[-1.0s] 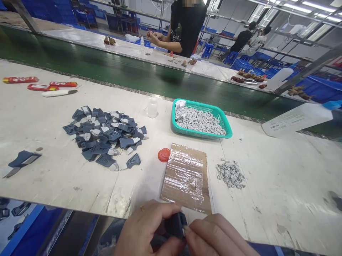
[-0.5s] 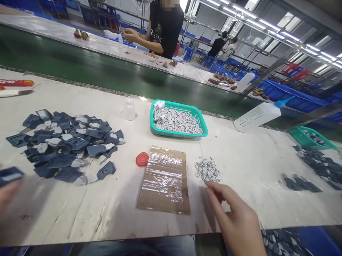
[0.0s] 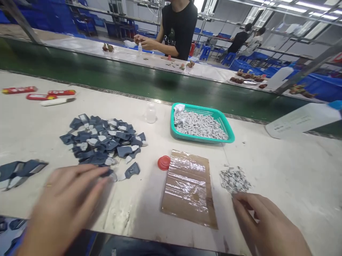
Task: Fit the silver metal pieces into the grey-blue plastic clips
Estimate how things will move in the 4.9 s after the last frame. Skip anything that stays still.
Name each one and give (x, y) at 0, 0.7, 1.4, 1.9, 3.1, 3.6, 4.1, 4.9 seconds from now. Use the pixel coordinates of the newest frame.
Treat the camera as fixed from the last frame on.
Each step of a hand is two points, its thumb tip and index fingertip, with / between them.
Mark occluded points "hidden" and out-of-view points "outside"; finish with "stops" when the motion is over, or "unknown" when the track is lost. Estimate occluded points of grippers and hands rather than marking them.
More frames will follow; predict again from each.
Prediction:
grey-blue plastic clip: (131, 171) (167, 236) (175, 241) (176, 237) (180, 243) hidden hidden hidden
grey-blue plastic clip: (107, 173) (107, 173) (107, 173) (107, 173) (107, 173) (107, 173) (107, 173) (134, 193)
left hand: (97, 181)/(104, 170) (172, 252)/(177, 225) (182, 251)/(183, 222) (182, 252)/(183, 223) outside/(184, 231) unknown
right hand: (235, 199)/(234, 199) (241, 210)/(234, 203) (244, 218)/(233, 209) (209, 203)/(203, 199) unknown

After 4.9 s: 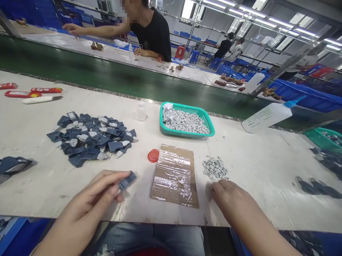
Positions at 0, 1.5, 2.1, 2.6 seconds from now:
grey-blue plastic clip: (127, 181) (159, 218) (159, 210) (161, 216)
left hand: (120, 187)/(124, 174) (172, 227)/(166, 195) (166, 216)/(166, 198) (166, 220)/(167, 202)
right hand: (229, 194)/(217, 197) (225, 212)/(216, 206) (227, 207)/(211, 199) (191, 183)/(185, 183)

